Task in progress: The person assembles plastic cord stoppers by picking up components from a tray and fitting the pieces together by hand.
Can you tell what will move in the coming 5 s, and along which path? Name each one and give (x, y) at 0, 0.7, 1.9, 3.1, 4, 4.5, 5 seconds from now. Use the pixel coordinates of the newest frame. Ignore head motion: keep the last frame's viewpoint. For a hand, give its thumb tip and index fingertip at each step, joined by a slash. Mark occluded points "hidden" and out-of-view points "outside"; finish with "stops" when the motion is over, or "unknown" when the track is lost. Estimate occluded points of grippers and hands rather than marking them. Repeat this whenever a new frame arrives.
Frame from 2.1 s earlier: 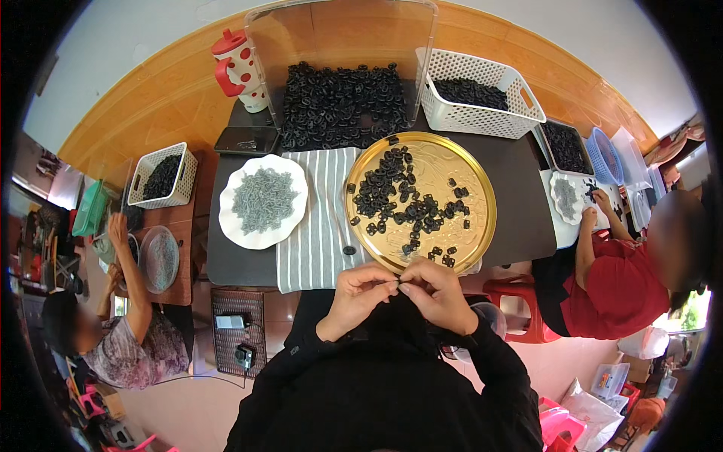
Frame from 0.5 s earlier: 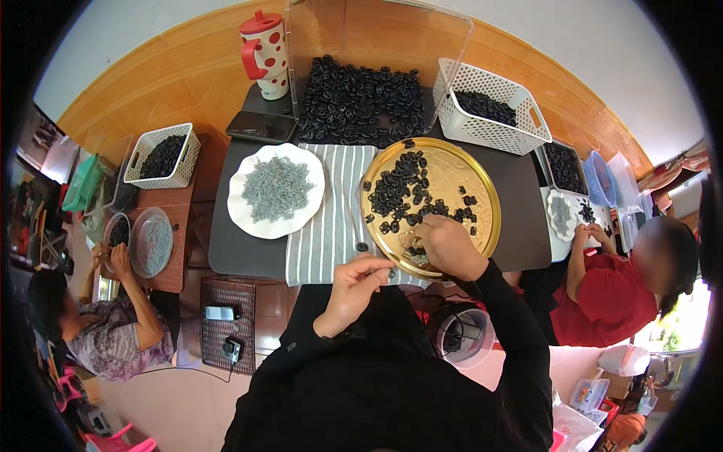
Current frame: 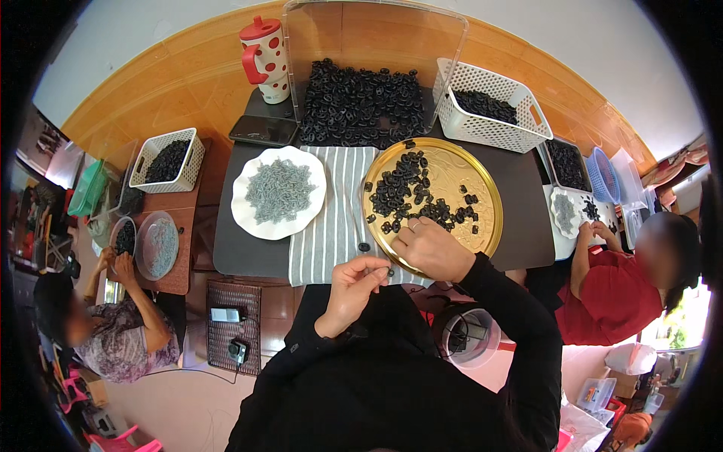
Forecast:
black cord stopper insert: (390, 272) (399, 274) (402, 276) (375, 274) (380, 271) stops
black oval cord stopper shell: (364, 246) (364, 246) (364, 246) (368, 255) (380, 262) stops
left hand: (384, 271)/(390, 265) (392, 273)/(398, 266) (395, 279)/(397, 267) (359, 254)/(364, 246) (374, 267)/(375, 256) (379, 276)/(379, 255) (379, 276)/(376, 259)
right hand: (407, 251)/(410, 246) (409, 267)/(405, 265) (406, 281)/(403, 276) (385, 273)/(383, 277) (387, 268)/(387, 273) stops

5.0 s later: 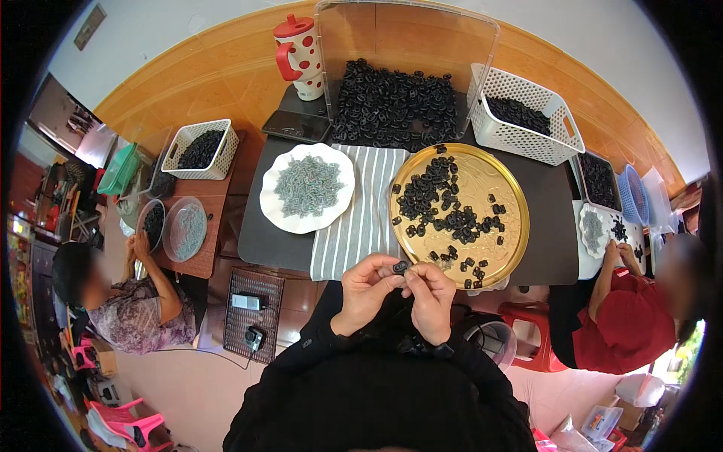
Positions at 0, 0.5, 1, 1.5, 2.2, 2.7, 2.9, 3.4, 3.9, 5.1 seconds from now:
left hand: (399, 278)/(398, 261) (399, 276)/(400, 262) (399, 281)/(401, 259) (402, 283)/(405, 266) (406, 284)/(409, 265) (393, 272)/(395, 249) (386, 270)/(388, 253) (389, 272)/(393, 260) (403, 270)/(410, 254) (413, 275)/(426, 270)
right hand: (410, 272)/(407, 277) (406, 274)/(403, 274) (406, 279)/(405, 260) (408, 281)/(409, 263) (418, 277)/(416, 265) (530, 124)/(522, 125) (469, 183)/(464, 178) (450, 212)/(449, 203) (415, 273)/(408, 262) (430, 291)/(431, 282)

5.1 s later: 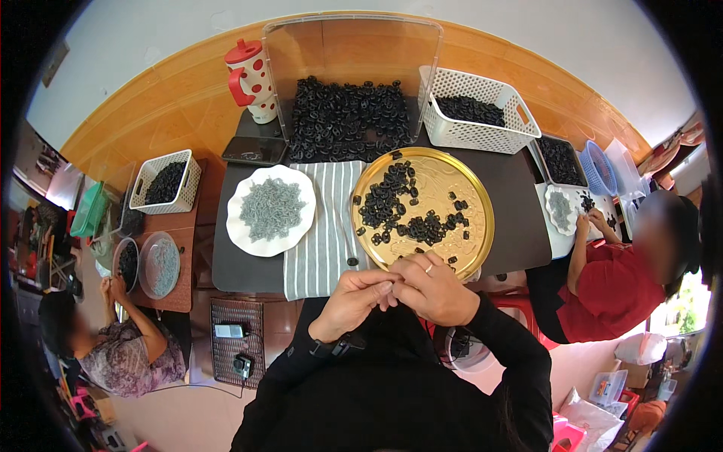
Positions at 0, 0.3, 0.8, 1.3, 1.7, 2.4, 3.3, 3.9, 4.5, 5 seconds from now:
black cord stopper insert: (383, 279) (384, 281) (383, 285) (380, 284) (380, 282) (381, 283) (386, 279) (386, 282) (327, 266) (343, 272)
black oval cord stopper shell: (352, 261) (352, 261) (352, 261) (352, 261) (352, 261) (352, 261) (352, 261) (352, 261) (352, 261) (371, 254)
left hand: (386, 281)/(398, 274) (380, 285)/(387, 274) (376, 286)/(383, 272) (374, 284)/(381, 273) (375, 284)/(381, 273) (375, 284)/(382, 273) (382, 283)/(388, 270) (381, 285)/(385, 273) (327, 273)/(325, 256) (343, 278)/(344, 264)
right hand: (405, 294)/(405, 285) (428, 277)/(421, 269) (410, 291)/(409, 284) (421, 269)/(416, 259) (428, 260)/(422, 253) (429, 251)/(424, 243) (404, 276)/(403, 274) (391, 277)/(393, 278) (377, 266)/(372, 256) (373, 263)/(370, 254)

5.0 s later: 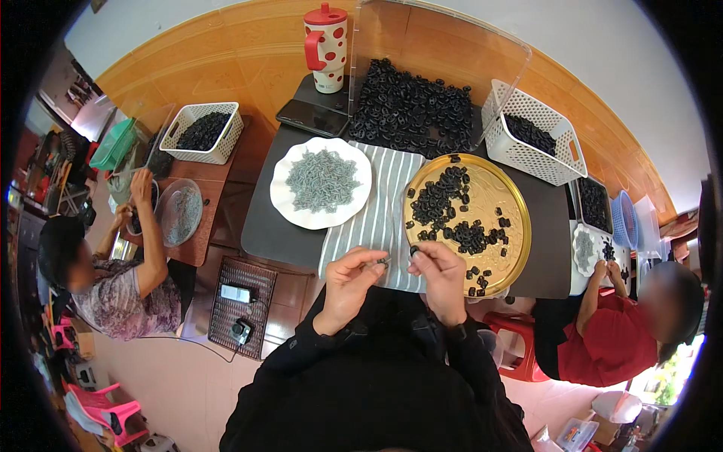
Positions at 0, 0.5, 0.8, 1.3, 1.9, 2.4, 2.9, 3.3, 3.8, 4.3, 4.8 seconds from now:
black cord stopper insert: (383, 262) (401, 266) (403, 268) (408, 271) (410, 274) (414, 272) (409, 276) stops
black oval cord stopper shell: (415, 250) (413, 260) (413, 262) (411, 269) (412, 272) (414, 271) (410, 275) stops
left hand: (381, 268)/(387, 254) (400, 274)/(407, 256) (401, 275)/(409, 256) (405, 280)/(410, 259) (406, 284)/(411, 261) (408, 282)/(411, 262) (405, 285)/(409, 265) (404, 284)/(407, 265) (409, 285)/(413, 264) stops
right hand: (413, 259)/(411, 250) (421, 262)/(415, 252) (419, 265)/(414, 254) (418, 270)/(413, 260) (415, 281)/(415, 261) (418, 278)/(421, 261) (419, 278)/(415, 264) (417, 283)/(414, 264) stops

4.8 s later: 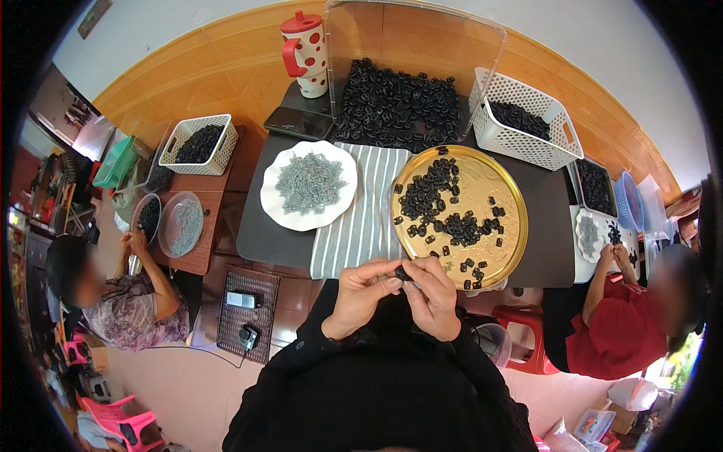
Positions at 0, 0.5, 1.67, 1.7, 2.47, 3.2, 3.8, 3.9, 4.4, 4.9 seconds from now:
left hand: (397, 285)/(400, 261) (399, 287)/(400, 266) (389, 275)/(393, 257) (390, 275)/(394, 257) (407, 275)/(413, 262) (400, 270)/(409, 262) stops
right hand: (408, 282)/(406, 262) (408, 286)/(406, 266) (497, 164)/(494, 159) (488, 181)/(484, 175) (450, 250)/(452, 247) (462, 251)/(462, 248) (445, 262)/(444, 257) (441, 267)/(440, 261) (439, 262)/(435, 258) (413, 261)/(409, 256)

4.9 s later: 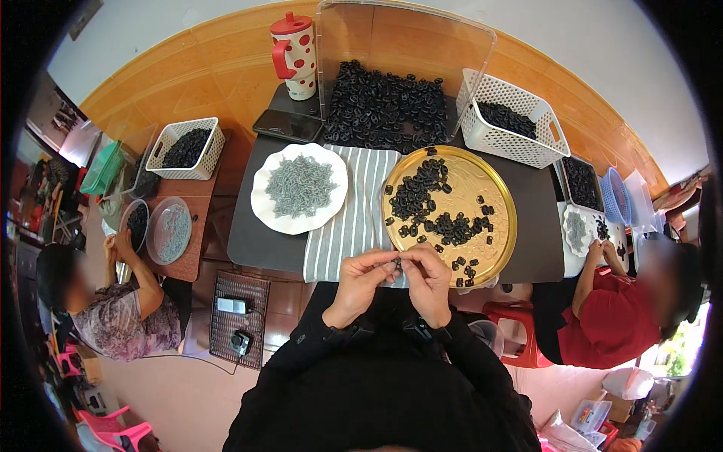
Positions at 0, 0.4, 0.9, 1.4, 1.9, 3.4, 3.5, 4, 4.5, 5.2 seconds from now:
black cord stopper insert: (398, 263) (396, 266) (399, 268) (399, 261) (398, 260) (362, 264) (369, 266) (378, 270) (381, 270) (383, 274)
black oval cord stopper shell: hidden hidden hidden hidden (418, 238) (386, 262) (394, 256) (390, 263) (385, 266) (384, 271)
right hand: (407, 261)/(403, 256) (405, 262)/(399, 258) (407, 262)/(399, 258) (429, 240)/(424, 227) (427, 240)/(424, 235) (390, 267)/(390, 259) (396, 261)/(396, 254) (396, 264)/(394, 257) (391, 268)/(389, 262) (388, 281)/(388, 262)

